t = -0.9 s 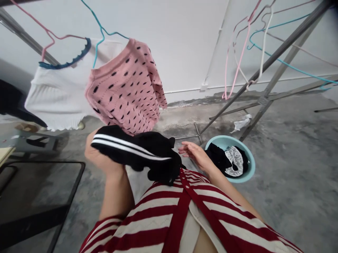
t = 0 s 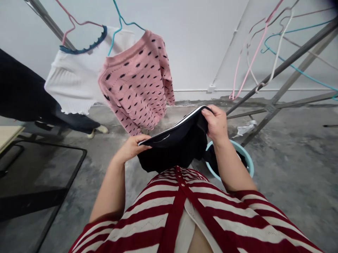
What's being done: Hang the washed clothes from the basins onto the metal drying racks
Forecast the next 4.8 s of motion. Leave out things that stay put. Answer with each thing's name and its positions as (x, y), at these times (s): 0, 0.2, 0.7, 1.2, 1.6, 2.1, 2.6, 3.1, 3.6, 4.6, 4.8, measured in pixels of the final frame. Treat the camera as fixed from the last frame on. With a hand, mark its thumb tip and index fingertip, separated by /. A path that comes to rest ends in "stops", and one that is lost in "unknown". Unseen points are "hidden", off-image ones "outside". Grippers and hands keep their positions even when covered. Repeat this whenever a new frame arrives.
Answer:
black sweater with white-striped collar: (174, 144) (180, 145) (199, 140) (175, 140) (177, 143) (158, 145) (195, 145) (205, 139) (185, 146) (153, 144) (149, 143)
pink hanger: (248, 56) (248, 56) (248, 56) (248, 56) (241, 38) (239, 74) (206, 120) (224, 120) (219, 128) (219, 144) (219, 148)
left hand: (150, 146)/(152, 142) (154, 143)/(157, 144) (147, 131)/(153, 126) (133, 132)/(134, 127) (148, 157)/(148, 159) (148, 118)/(146, 123) (169, 93)/(166, 87) (175, 110)/(178, 102) (180, 120)/(170, 121) unknown
right hand: (201, 109)/(202, 114) (207, 104)/(210, 111) (283, 86)/(271, 102) (235, 87)/(247, 78) (239, 71)/(232, 81) (245, 123)/(239, 122) (255, 144)/(249, 132) (262, 149)/(257, 144) (267, 148)/(258, 147) (178, 149)/(174, 132) (167, 151)/(162, 144)

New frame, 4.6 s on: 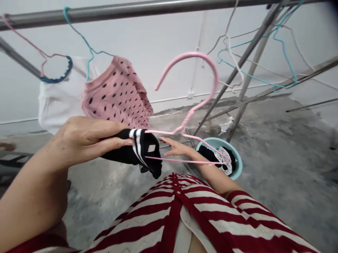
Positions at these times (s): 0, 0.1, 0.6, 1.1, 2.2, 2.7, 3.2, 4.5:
black sweater with white-striped collar: (137, 156) (132, 157) (113, 164) (121, 156) (172, 157) (176, 159) (172, 154) (186, 145)
pink hanger: (183, 144) (181, 147) (149, 129) (121, 131) (157, 131) (167, 143) (175, 135) (192, 120)
right hand: (165, 157)/(159, 141) (155, 162)/(150, 155) (149, 157)/(142, 150) (174, 115)/(175, 115) (196, 130)/(193, 131) (208, 140)/(205, 139) (199, 133)/(196, 126) (228, 131)/(226, 130)

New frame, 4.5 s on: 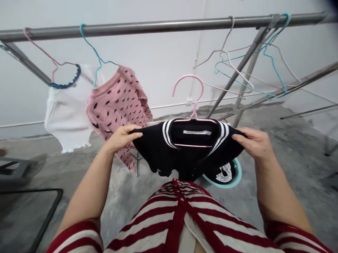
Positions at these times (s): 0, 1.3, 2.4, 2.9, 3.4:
black sweater with white-striped collar: (187, 149) hidden (155, 95) stops
pink hanger: (194, 125) hidden (145, 61) stops
black top with white lace collar: (222, 172) (222, 172) (222, 172) (228, 157) (232, 146)
left hand: (143, 134)/(144, 130) (132, 179)/(134, 180) (178, 171)/(178, 173) (179, 172)/(177, 176) (181, 171)/(180, 175)

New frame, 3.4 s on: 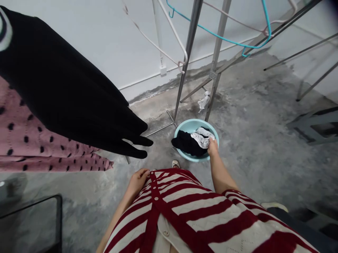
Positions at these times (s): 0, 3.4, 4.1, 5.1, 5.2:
black top with white lace collar: (193, 141) (115, 187) (125, 149) (126, 186) (121, 192)
white hanger: (161, 35) (159, 19) (165, 168) (157, 167) (160, 163)
left hand: (149, 171)/(151, 173) (96, 179)/(103, 168) (105, 127)/(108, 121) (126, 178)/(129, 169) (114, 181)/(121, 170)
right hand: (211, 136)/(209, 136) (178, 75)/(179, 70) (175, 169)/(174, 162) (167, 154)/(162, 148) (176, 140)/(173, 137)

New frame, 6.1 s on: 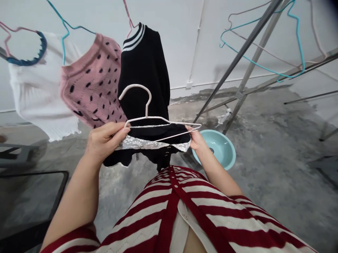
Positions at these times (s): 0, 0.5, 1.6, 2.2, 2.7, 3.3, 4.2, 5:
black top with white lace collar: (151, 146) (157, 146) (167, 147) (163, 149) (160, 151) (169, 149) (200, 138) (194, 90)
white hanger: (151, 126) (157, 135) (152, 136) (154, 134) (159, 138) (164, 135) (230, 100) (215, 9)
left hand: (128, 130)/(128, 127) (134, 135)/(139, 131) (137, 139)/(142, 135) (133, 135)/(137, 130) (139, 135)/(139, 130) (146, 134)/(149, 129) (135, 134)/(136, 136) (141, 159)/(140, 166)
right hand: (183, 127)/(183, 129) (195, 126)/(197, 129) (189, 145)/(190, 138) (207, 136)/(205, 122) (203, 133)/(203, 134) (198, 138)/(199, 138) (263, 122)/(264, 117) (238, 30)/(243, 37)

